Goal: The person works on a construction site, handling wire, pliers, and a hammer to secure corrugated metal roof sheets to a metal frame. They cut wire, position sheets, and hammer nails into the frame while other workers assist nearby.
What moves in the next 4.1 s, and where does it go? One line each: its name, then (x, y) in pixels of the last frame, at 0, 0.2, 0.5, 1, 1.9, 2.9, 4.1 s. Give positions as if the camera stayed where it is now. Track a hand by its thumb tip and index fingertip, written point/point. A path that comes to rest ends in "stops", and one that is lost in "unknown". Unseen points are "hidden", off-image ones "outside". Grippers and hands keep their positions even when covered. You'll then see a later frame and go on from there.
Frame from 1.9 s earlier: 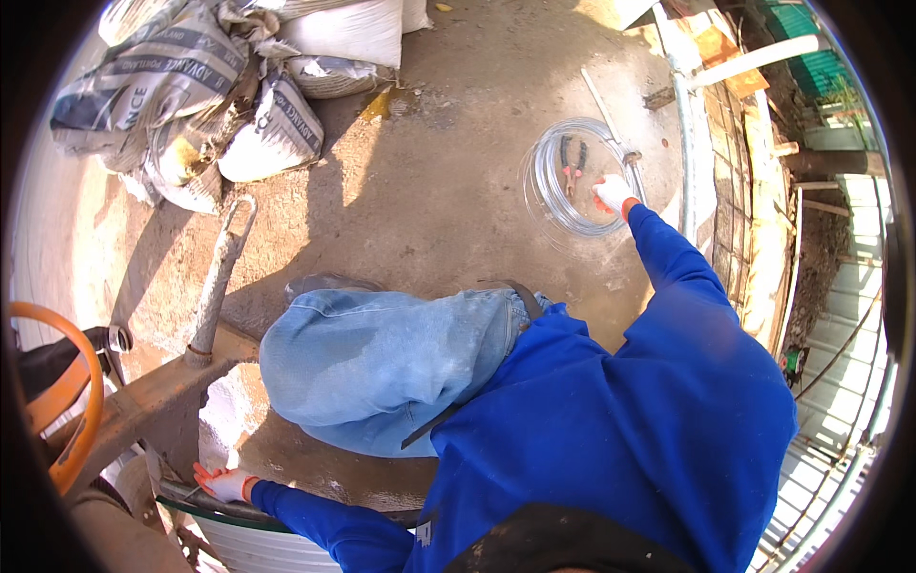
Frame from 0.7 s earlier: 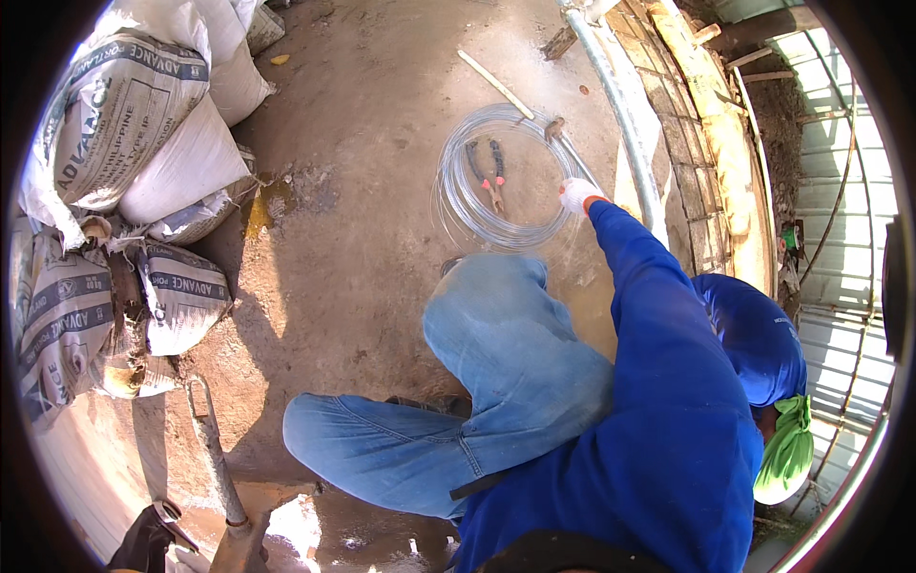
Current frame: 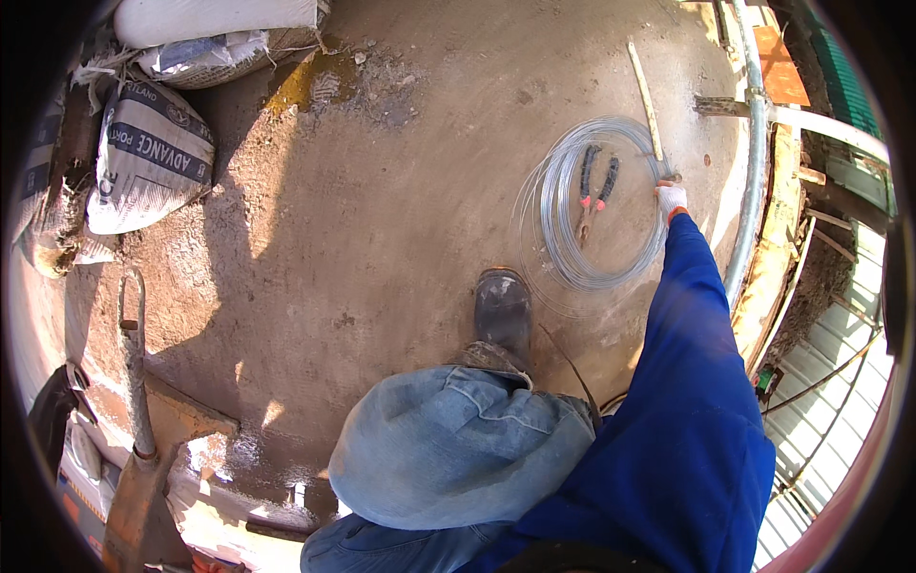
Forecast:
claw hammer with steel handle: (666, 198) (663, 225) (638, 211) (622, 186) (232, 196) (197, 561) (221, 571)
coil of silver wire: (598, 203) (598, 203) (574, 197) (560, 193) hidden hidden hidden
left hand: (198, 554)/(186, 550) (195, 549)/(179, 541) (199, 550)/(185, 542) (194, 562)/(190, 555) (195, 546)/(187, 542) (198, 546)/(188, 542) (212, 550)/(202, 543)
right hand: (652, 185)/(655, 177) (655, 194)/(652, 185) (633, 165)/(624, 154) (613, 177)/(620, 170) (276, 177)/(275, 131) (197, 539)/(195, 527) (196, 563)/(208, 566)

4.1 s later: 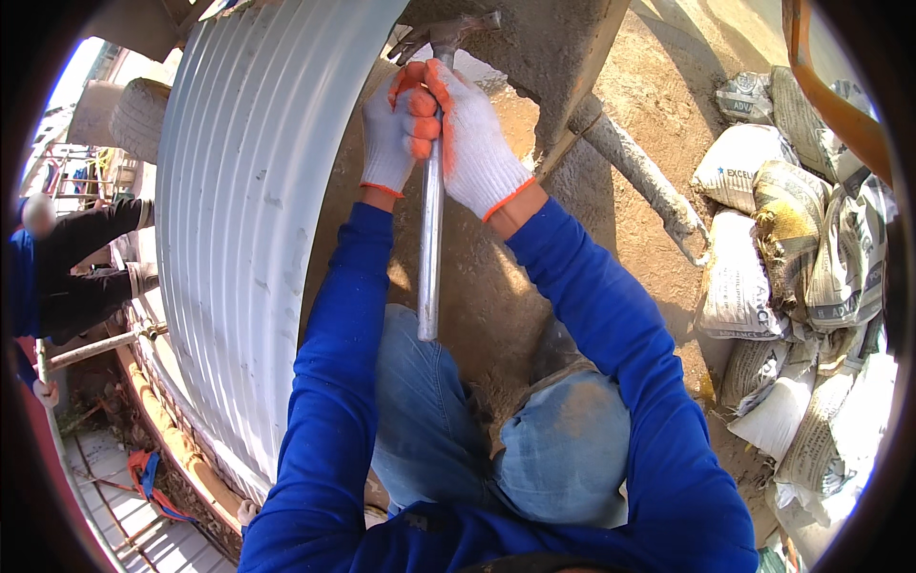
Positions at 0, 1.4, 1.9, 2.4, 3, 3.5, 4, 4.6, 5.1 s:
claw hammer with steel handle: (435, 143) (460, 149) (448, 153) (457, 160) (443, 162) (464, 152) (450, 144) (441, 151) (419, 150)
left hand: (394, 76)/(413, 68) (373, 77)/(411, 80) (406, 66)/(451, 78) (394, 70)/(430, 79) (433, 80)/(451, 94) (426, 74)/(450, 100) (360, 81)/(400, 63) (419, 55)/(438, 68) (411, 65)/(458, 70)
right hand: (435, 61)/(411, 77) (487, 174)/(482, 199) (431, 203)/(440, 204) (473, 197)/(475, 210) (426, 222)/(428, 237) (480, 211)/(494, 207) (491, 234)/(513, 221) (421, 227)/(430, 240) (387, 229)/(389, 244)

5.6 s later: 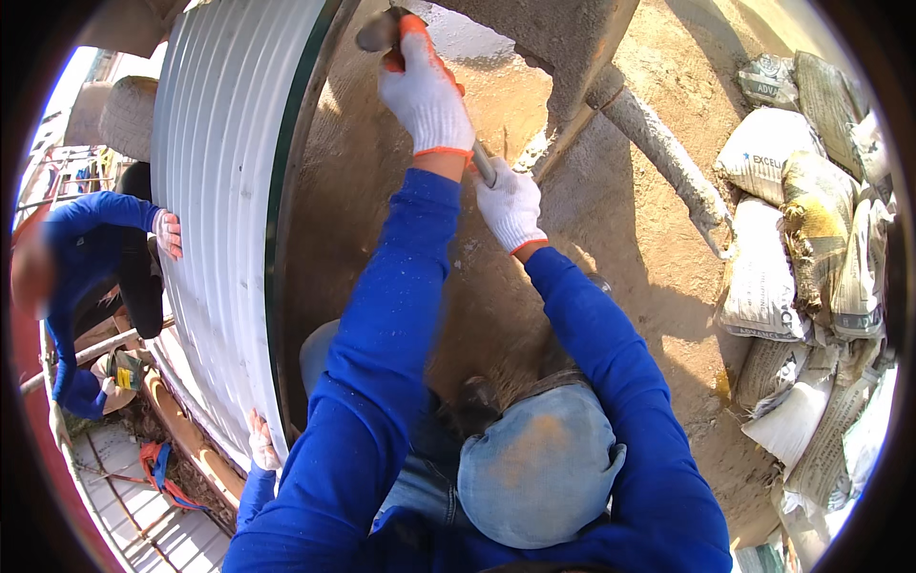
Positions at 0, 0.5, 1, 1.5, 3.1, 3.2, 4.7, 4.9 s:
claw hammer with steel handle: (447, 107) (459, 125) (428, 134) (417, 107) (381, 39) (382, 36) (410, 89) (411, 103)
left hand: (401, 30)/(420, 50) (365, 51)/(411, 53) (439, 32)/(420, 39) (407, 18)/(426, 26) (384, 60)/(424, 50) (384, 61)/(424, 50) (405, 104)/(448, 125) (397, 111)/(436, 140)
right hand: (471, 169)/(486, 173) (504, 228)/(519, 228) (407, 188)/(408, 210) (389, 193)/(397, 196) (363, 103)/(367, 76) (365, 102)/(369, 77) (414, 16)/(386, 27) (400, 6)/(388, 12)

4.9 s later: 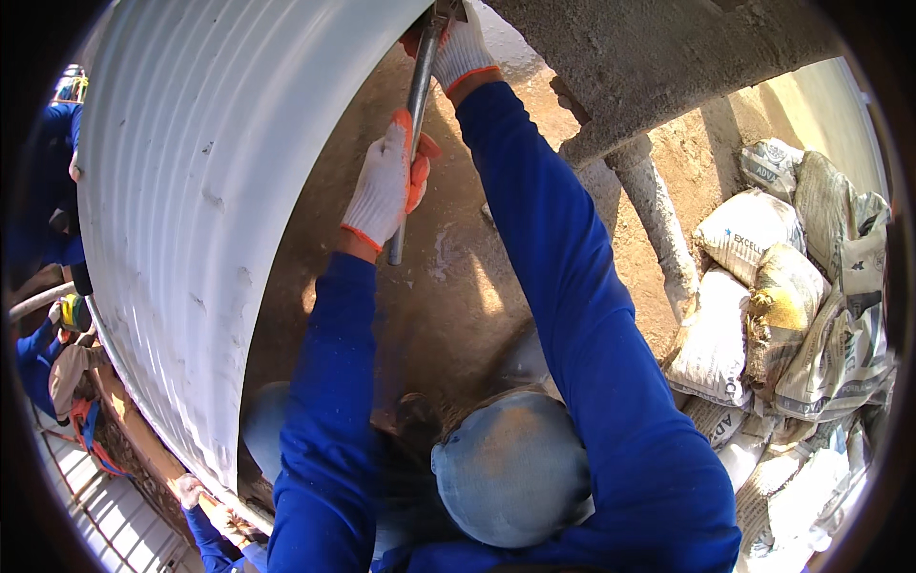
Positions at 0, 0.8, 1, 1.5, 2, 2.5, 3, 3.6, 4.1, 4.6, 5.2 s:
claw hammer with steel handle: (417, 100) (434, 58) (421, 46) (392, 85) (394, 54) (391, 35) outside (435, 7) (405, 63) (413, 43) (424, 7)
left hand: (402, 110)/(435, 151) (466, 89)/(462, 94) (449, 106)/(463, 117) (389, 87)/(403, 138) (378, 98)/(370, 120) (328, 68)/(313, 61) (404, 82)/(397, 70) (419, 65)/(413, 66) (389, 74)/(379, 68) (388, 49)/(383, 42) (414, 45)/(407, 47)
right hand: outside (341, 87)/(356, 38) (353, 90)/(363, 55) (466, 1)/outside outside (479, 38)/(473, 28) (401, 59)/(431, 31) (426, 50)/(446, 40) (458, 88)/(469, 77) (472, 60)/(482, 52) (396, 54)/(409, 39)

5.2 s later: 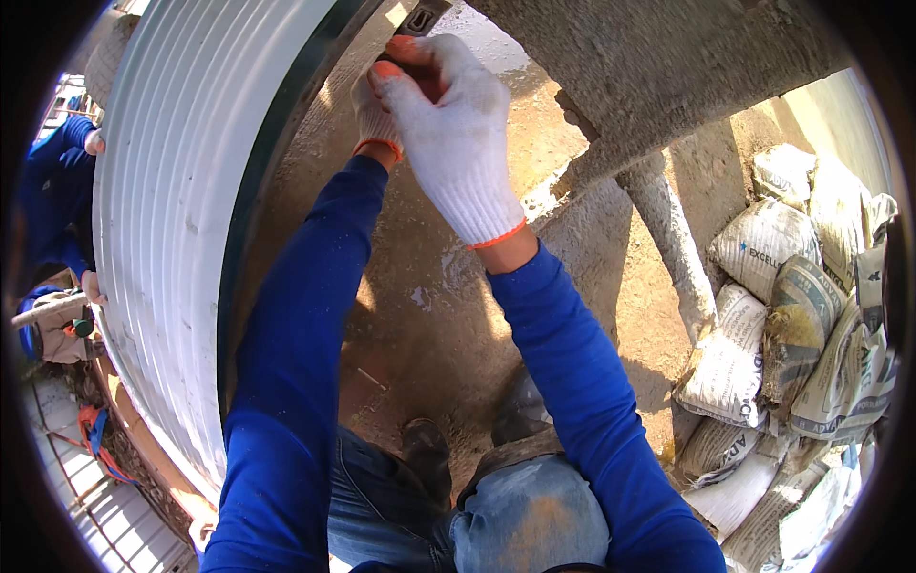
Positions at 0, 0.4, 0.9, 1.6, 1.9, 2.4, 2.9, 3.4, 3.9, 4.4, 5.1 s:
claw hammer with steel handle: (418, 23) (427, 61) (411, 93) (385, 88) (379, 67) (377, 43) (397, 38) (422, 66) (404, 63) (410, 91) (432, 88)
left hand: (412, 64)/(405, 67) (453, 94)/(471, 104) (427, 93)/(441, 132) (408, 104)/(391, 127) (362, 95)/(349, 104) (327, 64)/(313, 61) (404, 41)/(399, 42) (434, 56)/(434, 56) (418, 168)/(438, 159) (445, 122)/(447, 133) (472, 126)/(479, 128)
right hand: (384, 77)/(398, 59) (335, 77)/(354, 50) (442, 10)/(407, 13) outside (437, 10)/(424, 15) (482, 44)/(468, 43) (398, 99)/(415, 77) (327, 110)/(340, 65) (322, 73)/(355, 27) (516, 255)/(526, 212) (439, 94)/(458, 79)

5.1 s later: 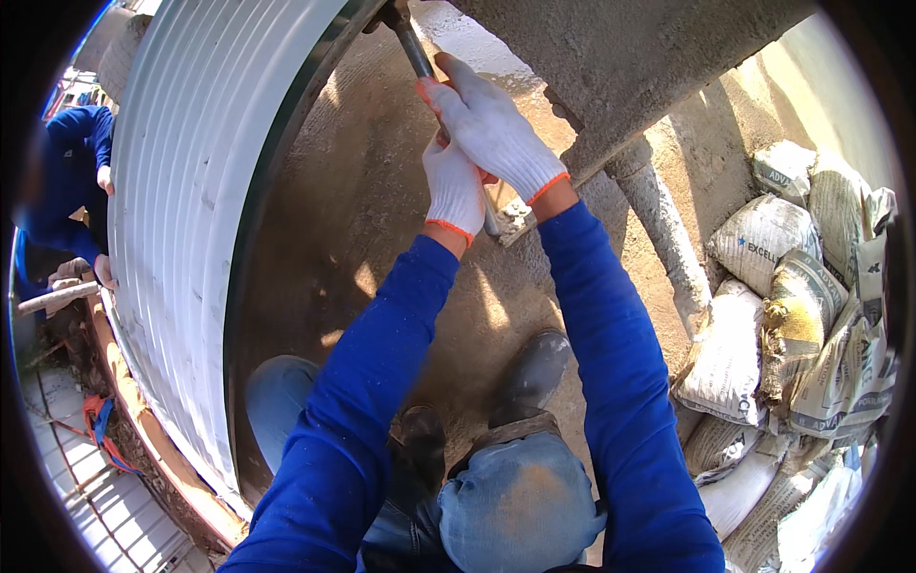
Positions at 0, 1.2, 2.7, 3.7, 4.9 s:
claw hammer with steel handle: (429, 86) (596, 372) hidden (384, 407) outside
left hand: (467, 121)/(474, 124) outside (118, 247)/(153, 158) outside outside
right hand: (433, 91)/(453, 78) (586, 387)/(594, 390) (640, 239)/(645, 242) (411, 417)/(422, 407) outside

